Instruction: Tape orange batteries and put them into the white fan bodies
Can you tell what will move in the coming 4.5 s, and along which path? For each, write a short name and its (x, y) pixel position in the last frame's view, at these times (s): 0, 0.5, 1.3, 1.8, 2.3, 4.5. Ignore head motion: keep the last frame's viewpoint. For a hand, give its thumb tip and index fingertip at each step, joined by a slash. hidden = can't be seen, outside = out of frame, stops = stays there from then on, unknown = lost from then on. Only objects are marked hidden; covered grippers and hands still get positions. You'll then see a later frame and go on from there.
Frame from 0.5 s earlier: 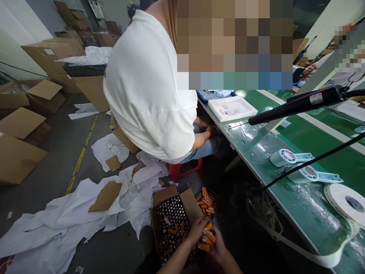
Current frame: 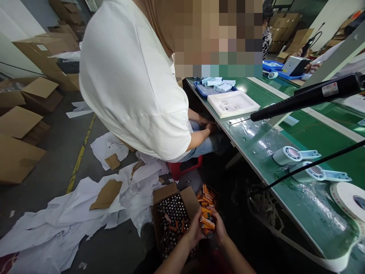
handful of orange batteries: (207, 221) (192, 213) (188, 219) (195, 217) (193, 219) hidden
right hand: (211, 210)/(207, 208) (192, 212)/(193, 205) (188, 224)/(186, 208) (192, 220)/(189, 210) (191, 223)/(187, 216) (165, 251)/(164, 242)

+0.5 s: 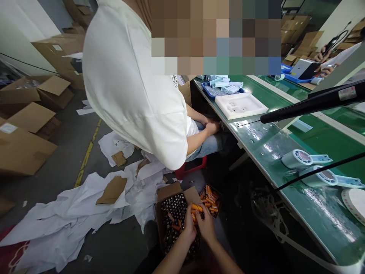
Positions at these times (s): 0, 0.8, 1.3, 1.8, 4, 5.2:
left hand: (192, 204)/(197, 207) (192, 200)/(194, 201) (196, 207)/(198, 207) (195, 206)/(197, 209) outside unknown
right hand: (197, 211)/(197, 204) (193, 222)/(190, 207) (196, 219)/(194, 209) (196, 222)/(192, 215) (168, 248)/(167, 239) (171, 241)/(166, 236)

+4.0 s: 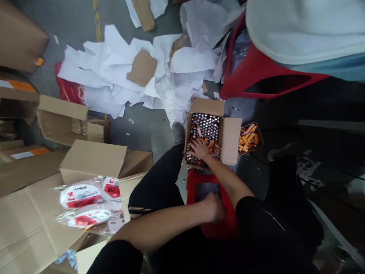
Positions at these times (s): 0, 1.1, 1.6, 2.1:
right hand: (189, 150)/(190, 143) (193, 147)/(190, 141) (192, 146)/(190, 144) (195, 138)/(198, 138)

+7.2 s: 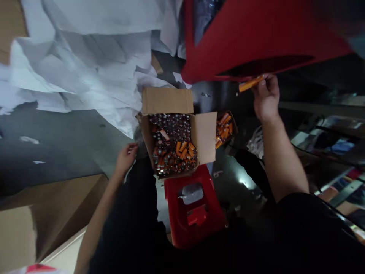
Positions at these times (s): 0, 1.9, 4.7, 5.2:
right hand: (263, 82)/(250, 88) (221, 161)/(217, 153) (289, 199)/(282, 189) (177, 155)/(178, 148)

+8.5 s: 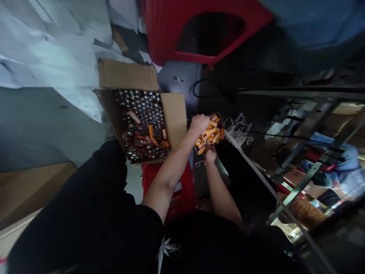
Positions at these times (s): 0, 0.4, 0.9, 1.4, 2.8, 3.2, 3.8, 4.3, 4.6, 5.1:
small cardboard tray of orange batteries: (209, 134) (221, 223) outside outside stops
left hand: (207, 124)/(205, 122) (203, 210)/(198, 195) outside outside outside outside outside outside outside outside
right hand: (209, 144)/(206, 145) (222, 214)/(219, 205) outside outside outside outside outside outside outside outside

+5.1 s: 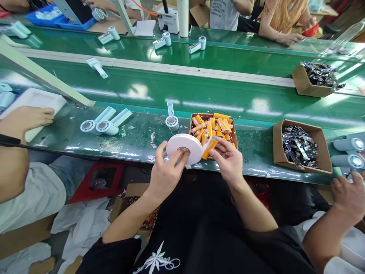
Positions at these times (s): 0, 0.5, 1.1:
roll of white tape: (184, 149) (189, 160) (153, 148)
orange battery: (209, 148) (223, 155) (273, 149)
left hand: (181, 162)/(189, 153) (201, 173)/(199, 164) (173, 121)/(167, 119)
right hand: (208, 153)/(212, 140) (213, 157)/(216, 147) (269, 155)/(284, 149)

